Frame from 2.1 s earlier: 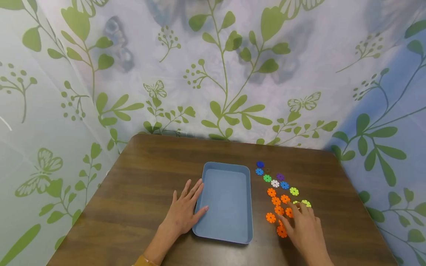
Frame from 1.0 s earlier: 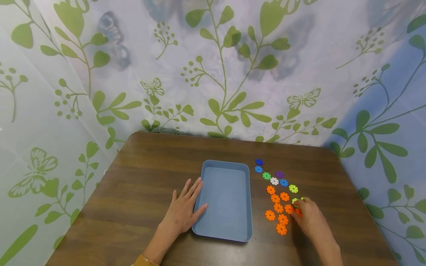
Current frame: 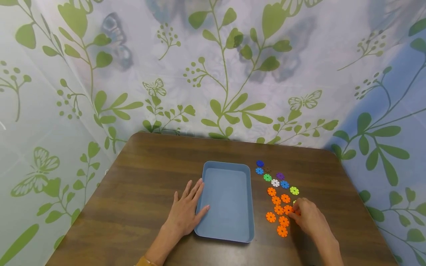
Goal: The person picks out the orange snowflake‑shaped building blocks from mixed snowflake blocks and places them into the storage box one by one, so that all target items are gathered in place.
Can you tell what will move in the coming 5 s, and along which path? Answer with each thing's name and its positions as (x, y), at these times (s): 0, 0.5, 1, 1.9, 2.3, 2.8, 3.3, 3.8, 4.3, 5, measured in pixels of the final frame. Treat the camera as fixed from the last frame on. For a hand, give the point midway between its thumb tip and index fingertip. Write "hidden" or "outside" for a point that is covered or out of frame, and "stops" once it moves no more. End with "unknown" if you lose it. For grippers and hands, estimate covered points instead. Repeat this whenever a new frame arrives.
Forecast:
orange snowflake block: (288, 210) (288, 209) (287, 201) (264, 190) (248, 189) (226, 196) (215, 204) (212, 211) (211, 215) (211, 218)
right hand: (295, 216) (295, 213) (294, 207) (267, 190) (251, 188) (229, 193) (217, 202) (215, 208) (214, 211) (213, 214)

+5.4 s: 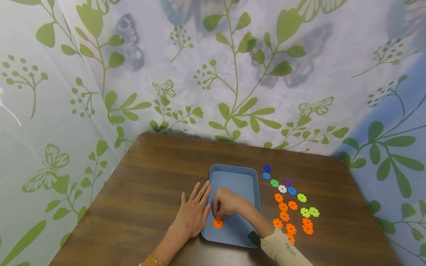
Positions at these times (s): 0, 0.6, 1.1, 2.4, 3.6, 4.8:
right hand: (219, 219) (221, 210) (257, 195) (321, 214) (310, 229) (313, 232)

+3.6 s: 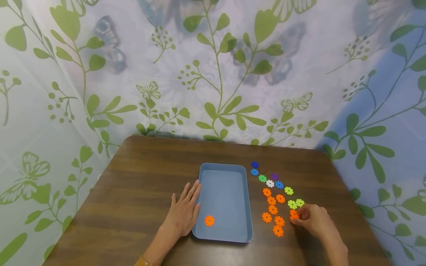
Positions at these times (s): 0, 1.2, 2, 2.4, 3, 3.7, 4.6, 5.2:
orange snowflake block: (295, 219) (296, 219) (297, 219) (298, 220) (299, 219) (303, 220) (305, 216) (309, 208)
right hand: (297, 220) (300, 222) (302, 223) (302, 224) (304, 223) (305, 225) (308, 216) (311, 207)

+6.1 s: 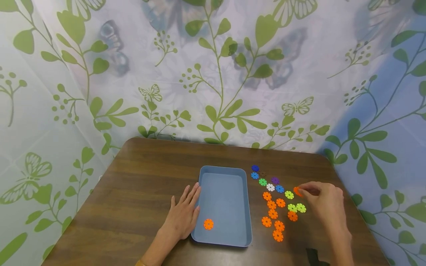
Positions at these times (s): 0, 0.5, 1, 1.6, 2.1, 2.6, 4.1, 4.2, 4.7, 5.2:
orange snowflake block: (299, 191) (284, 184) (272, 179) (256, 177) (246, 176) (232, 176) (209, 193) (209, 194) (210, 202) (210, 204)
right hand: (303, 191) (288, 184) (276, 179) (260, 177) (249, 175) (235, 175) (212, 192) (212, 194) (213, 201) (212, 203)

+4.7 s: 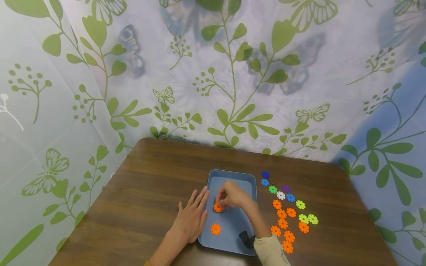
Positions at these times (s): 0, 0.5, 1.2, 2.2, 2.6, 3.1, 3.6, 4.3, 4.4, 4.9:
right hand: (221, 206) (220, 207) (221, 209) (220, 209) (220, 208) (219, 198) (226, 185) (262, 183) (266, 184) (285, 193)

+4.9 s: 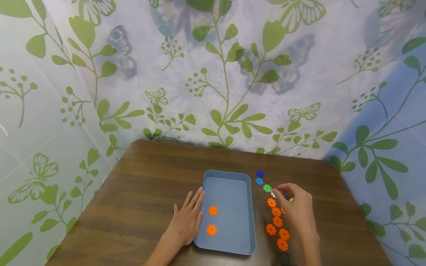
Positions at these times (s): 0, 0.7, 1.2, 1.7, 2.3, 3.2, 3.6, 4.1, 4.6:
right hand: (279, 191) (293, 209) (293, 214) (293, 215) (293, 212) (289, 215) stops

